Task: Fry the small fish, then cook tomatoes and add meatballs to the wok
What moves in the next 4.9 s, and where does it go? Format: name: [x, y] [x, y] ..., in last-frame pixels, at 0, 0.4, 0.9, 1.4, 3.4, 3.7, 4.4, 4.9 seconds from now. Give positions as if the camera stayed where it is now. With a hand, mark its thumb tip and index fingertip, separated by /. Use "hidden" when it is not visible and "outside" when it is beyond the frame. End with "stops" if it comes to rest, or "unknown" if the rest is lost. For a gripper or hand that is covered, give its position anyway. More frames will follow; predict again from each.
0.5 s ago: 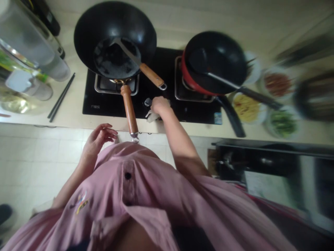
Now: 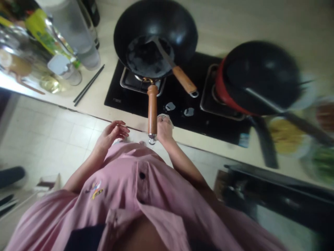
grey dishcloth: [166, 121] [141, 101] [103, 103] hidden [260, 158] [222, 155] [99, 130] [92, 96]
left hand: [118, 126]/[123, 125] [106, 135]/[112, 135] [78, 121]/[86, 122] [99, 117]/[105, 118] [137, 130]/[138, 131] [136, 130]/[134, 129] [102, 127]/[100, 116] [99, 98]/[98, 85]
right hand: [159, 122]/[158, 118] [134, 107]/[133, 101] [104, 113]/[98, 111] unknown

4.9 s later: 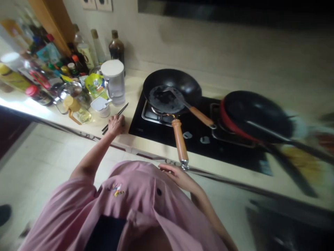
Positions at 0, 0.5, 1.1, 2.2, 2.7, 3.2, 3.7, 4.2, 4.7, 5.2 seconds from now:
black wok with wooden handle: [172, 92] [172, 92] [171, 93] [174, 99] [160, 88] stops
metal spatula with wooden handle: [190, 107] [190, 107] [198, 102] hidden hidden hidden hidden hidden hidden hidden
left hand: [124, 127]/[124, 117] [167, 142]/[164, 139] [185, 146]/[177, 144] [179, 146]/[176, 141] [106, 162]/[106, 166] [11, 199]/[12, 204] outside outside outside outside
right hand: [163, 172]/[157, 167] [222, 130]/[235, 118] [204, 116]/[206, 107] unknown

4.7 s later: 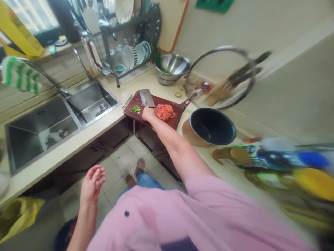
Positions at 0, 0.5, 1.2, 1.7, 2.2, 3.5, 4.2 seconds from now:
cleaver with black handle: [147, 100] [178, 112] [176, 122] [161, 121] [160, 111] hidden hidden
chopped tomatoes: [164, 112] [164, 112] [170, 113] [169, 108] [165, 97] hidden hidden
left hand: [102, 171]/[99, 168] [151, 128]/[148, 119] [172, 121]/[173, 105] [172, 115]/[172, 106] [168, 102]/[168, 92] unknown
right hand: [141, 113]/[148, 107] [175, 129]/[179, 126] [172, 136]/[172, 140] [160, 128]/[159, 131] [156, 120]/[155, 124] unknown

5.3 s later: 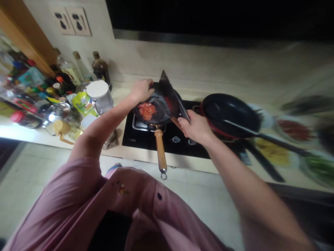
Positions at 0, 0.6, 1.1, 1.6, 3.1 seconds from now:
cleaver with black handle: [170, 93] [179, 91] outside outside outside
left hand: [151, 90]/[153, 86] [176, 164]/[180, 170] [16, 210]/[26, 206] outside outside
right hand: [177, 120]/[181, 120] [170, 128]/[169, 129] [18, 185]/[36, 168] [16, 203]/[28, 196] outside

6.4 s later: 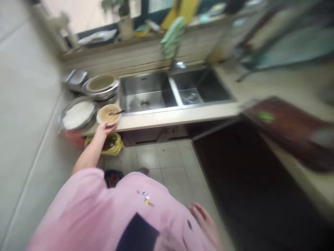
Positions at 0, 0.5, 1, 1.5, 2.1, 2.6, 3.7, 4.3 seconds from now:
right hand: [192, 206]/[192, 205] [199, 213]/[200, 212] outside unknown

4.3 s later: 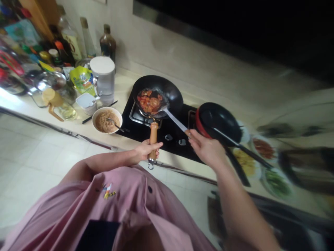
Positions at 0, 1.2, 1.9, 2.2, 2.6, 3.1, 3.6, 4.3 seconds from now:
metal spatula with wooden handle: [179, 123] [174, 123] [178, 124] [179, 124] [168, 112] [174, 122] [171, 116] [168, 121]
chopped tomatoes: [150, 102] [151, 102] [153, 104] [153, 104] [153, 105] [153, 105] [153, 104] [155, 108]
left hand: [165, 143]/[157, 144] [158, 142]/[152, 144] [156, 142]/[151, 144] [154, 142]/[150, 143] [153, 140]/[148, 144] [151, 141]/[146, 145] [152, 141]/[149, 144] [153, 142]/[150, 144]
right hand: [190, 140]/[190, 131] [182, 135]/[182, 128] [186, 138]/[187, 131] [188, 139]/[189, 132] [174, 124]/[175, 118] [181, 135]/[183, 130] [175, 127]/[177, 122] [175, 134]/[175, 127]

